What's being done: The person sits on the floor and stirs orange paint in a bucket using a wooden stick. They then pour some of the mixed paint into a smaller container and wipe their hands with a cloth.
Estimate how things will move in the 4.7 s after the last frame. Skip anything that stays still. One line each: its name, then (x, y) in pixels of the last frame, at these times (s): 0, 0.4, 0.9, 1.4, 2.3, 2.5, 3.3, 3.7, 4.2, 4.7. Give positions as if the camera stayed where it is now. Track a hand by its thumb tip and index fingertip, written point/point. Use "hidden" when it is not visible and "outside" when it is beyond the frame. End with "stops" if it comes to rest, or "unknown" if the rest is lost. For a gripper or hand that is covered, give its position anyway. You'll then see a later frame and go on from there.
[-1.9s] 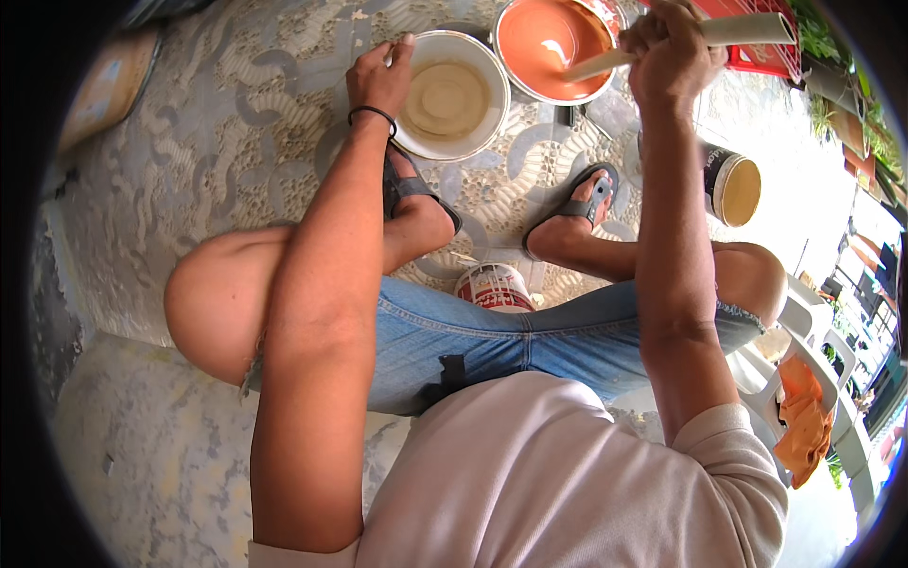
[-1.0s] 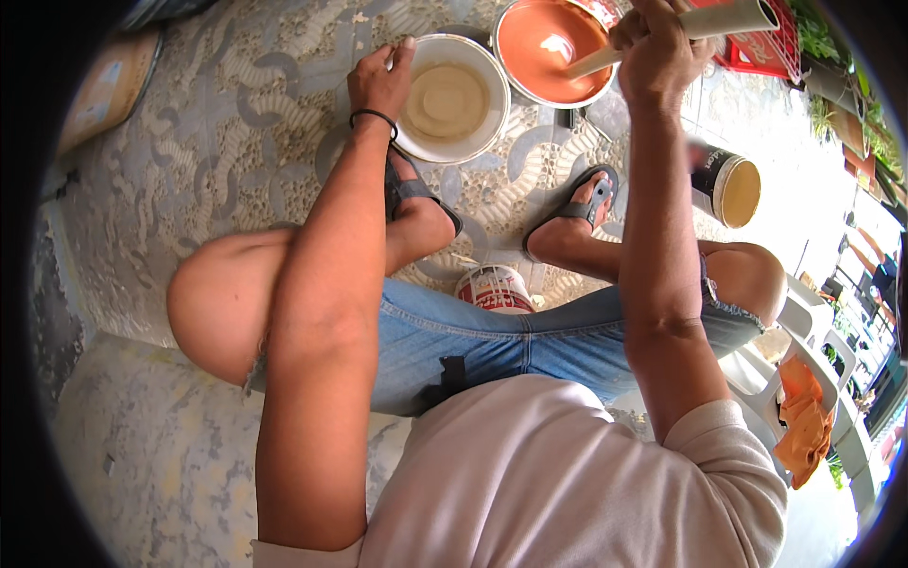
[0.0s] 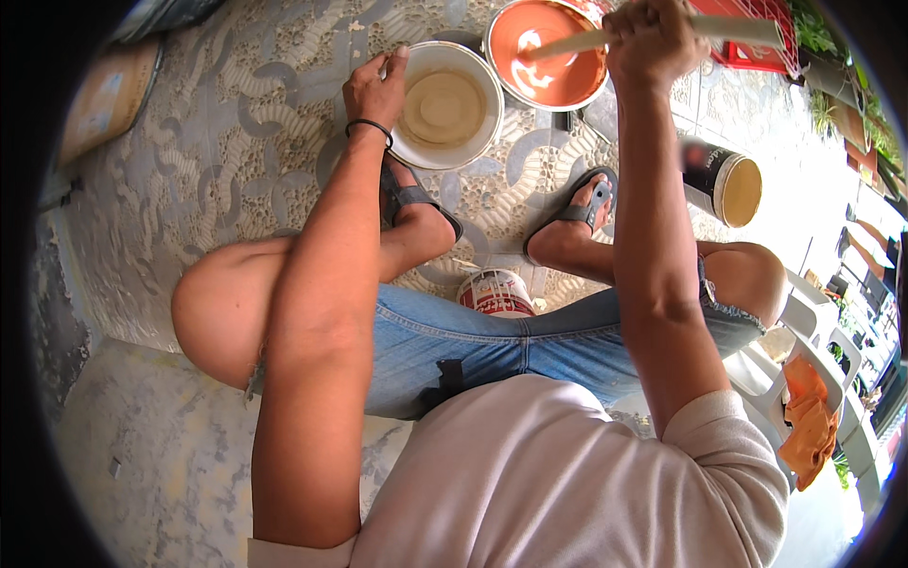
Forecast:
long pale stirring stick: (650, 31) (652, 32) (583, 20) (605, 9) (645, 5) (669, 48) (612, 16) (620, 11) (654, 6) outside
left hand: (408, 47)/(392, 53) (410, 48)/(396, 54) (406, 48)/(393, 55) (418, 43)/(404, 51) (417, 44)/(403, 48) (418, 47)/(404, 56) (429, 42)/(421, 57) (430, 44)/(421, 58) (429, 42)/(418, 52) (419, 45)/(409, 53)
right hand: outside/(656, 10) outside/(647, 3) outside outside outside (669, 14)/(677, 40) outside/(698, 7) outside outside outside

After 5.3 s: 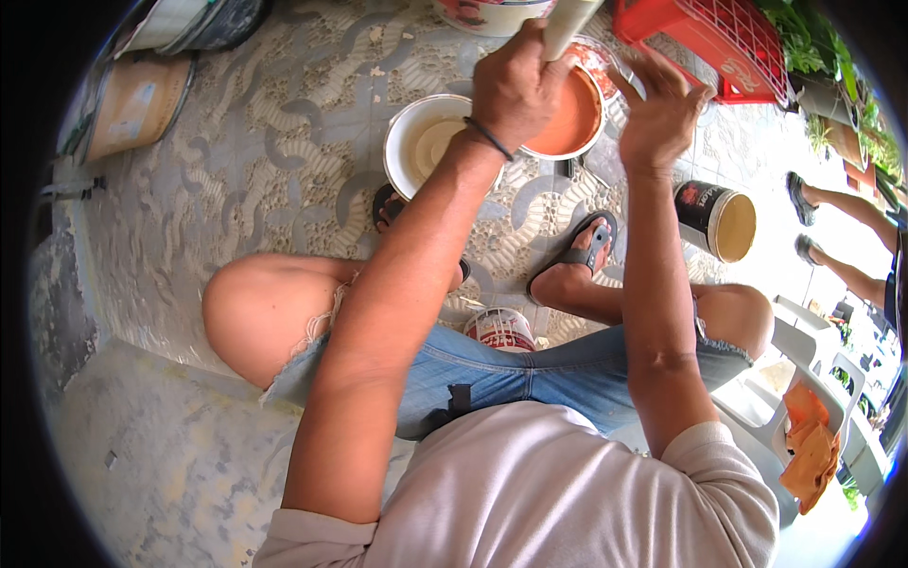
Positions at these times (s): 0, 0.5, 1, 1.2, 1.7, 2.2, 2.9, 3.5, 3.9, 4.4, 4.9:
long pale stirring stick: (559, 31) (591, 44) (610, 36) (588, 40) (595, 39) (594, 50) (662, 104) (658, 96) (676, 103) (678, 113) (664, 118)
small dark hand tool: (567, 168) (572, 176) (672, 157) (725, 168) hidden hidden hidden hidden hidden hidden hidden
left hand: (578, 56)/(562, 33) (607, 60)/(589, 46) (611, 56)/(598, 38) (596, 56)/(583, 39) (601, 56)/(587, 41) (559, 86)/(539, 49) (422, 109)/(418, 113) stops
right hand: (697, 91)/(644, 70) (569, 163)/(579, 166) (670, 143)/(668, 149) (698, 147)/(696, 158) (717, 152)/(713, 160) (554, 20)/(560, 35) (668, 59)/(667, 85) (663, 53)/(666, 74) (678, 61)/(681, 89) (679, 77)/(681, 96) (677, 84)/(681, 108)

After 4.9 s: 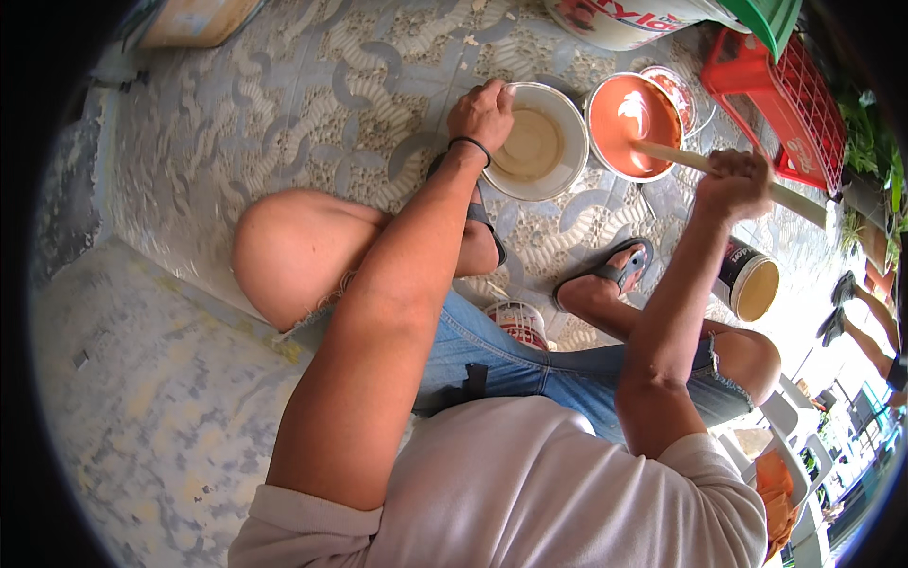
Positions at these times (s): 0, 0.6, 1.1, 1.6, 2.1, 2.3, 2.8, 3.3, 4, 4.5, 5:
long pale stirring stick: (733, 173) (733, 133) (742, 136) (731, 114) (737, 125) (743, 161) (747, 171) (738, 159) (748, 137) (736, 115) (748, 137)
right hand: (753, 147)/(750, 169) (747, 107)/(739, 119) (758, 115)/(752, 125) (737, 83)/(735, 103) (743, 97)/(735, 109) (745, 123)/(745, 140) (752, 131)/(753, 150) (738, 116)/(739, 137) (756, 101)/(748, 115) (744, 85)/(741, 110) (761, 117)/(755, 125)

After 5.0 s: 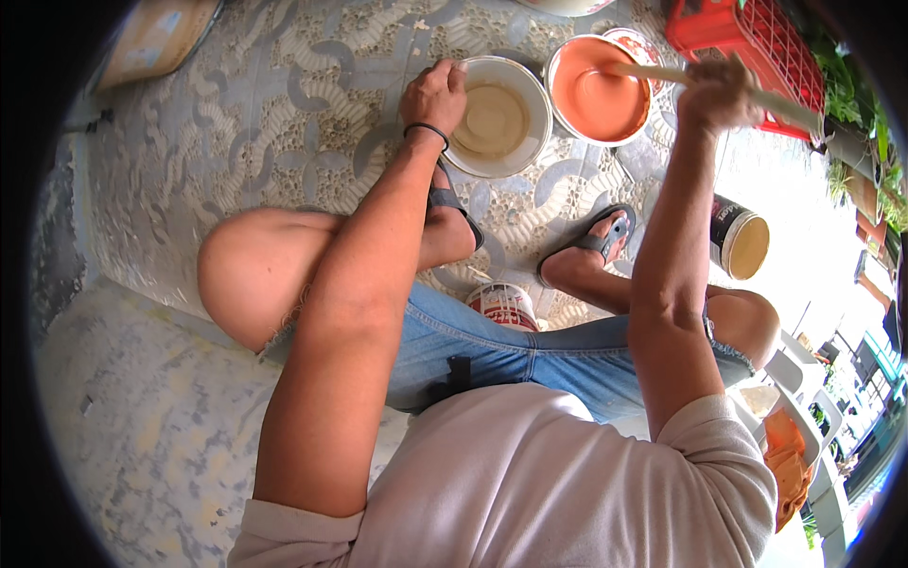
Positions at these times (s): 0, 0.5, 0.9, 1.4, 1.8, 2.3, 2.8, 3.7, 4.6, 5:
long pale stirring stick: (718, 87) (735, 113) (726, 110) (728, 118) (707, 129) (715, 69) (707, 143) (791, 158) (706, 154) (712, 146)
right hand: (729, 65)/(724, 73) (745, 89)/(738, 105) (748, 93)/(745, 111) (745, 97)/(740, 120) (735, 105)/(731, 125) (706, 37)/(708, 63) (738, 130)/(730, 128) (866, 176)/(853, 201) (740, 141)/(733, 142) (784, 179)/(780, 188)

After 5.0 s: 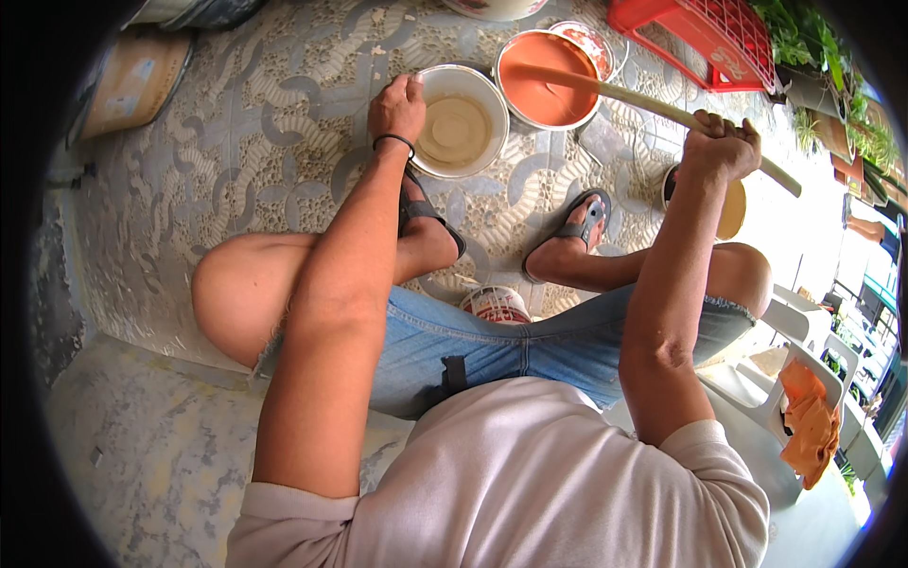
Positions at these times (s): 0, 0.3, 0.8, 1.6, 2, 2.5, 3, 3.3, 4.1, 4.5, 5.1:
long pale stirring stick: (667, 111) (699, 103) (608, 21) (668, 114) (694, 88) (639, 37) (663, 106) (677, 79) (655, 124) (667, 114) (722, 82)
right hand: (743, 126)/(741, 136) (784, 116)/(780, 134) outside/(594, 11) (726, 117)/(724, 117) (762, 80)/(756, 100) (627, 7)/(632, 24) (705, 97)/(700, 104) (731, 60)/(727, 80) (692, 111)/(685, 115) (735, 130)/(731, 134) (786, 73)/(786, 100)

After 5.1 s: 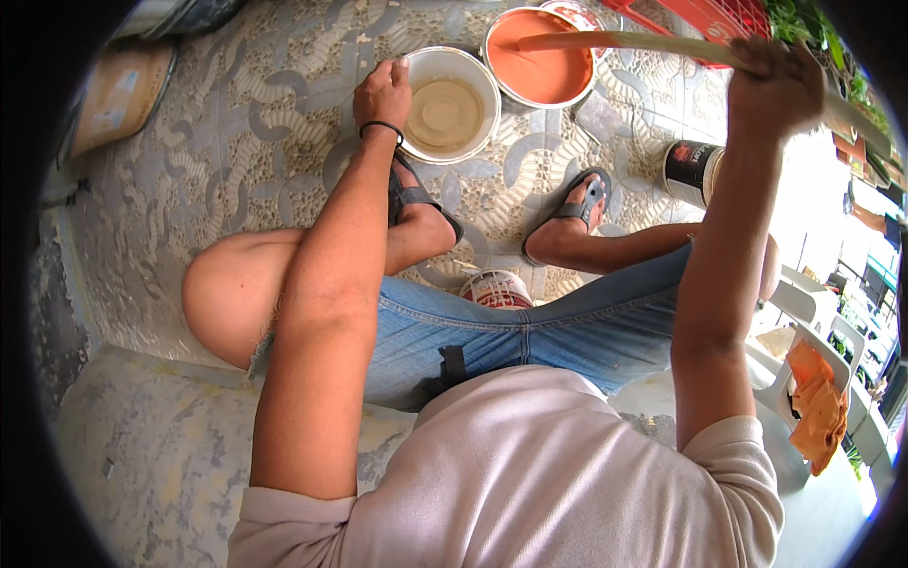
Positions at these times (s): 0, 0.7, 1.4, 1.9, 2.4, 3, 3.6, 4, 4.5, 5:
long pale stirring stick: (721, 54) (660, 77) (663, 58) (655, 41) (650, 25) (622, 15) (624, 26) (630, 21) (634, 37) (619, 34)
right hand: (787, 45)/(789, 73) (668, 41)/(669, 56) (683, 32)/(682, 47) (655, 8)/(647, 20) outside/(645, 10) outside outside/(617, 9) outside/(612, 1) (617, 2)/(625, 21) outside/(623, 18)

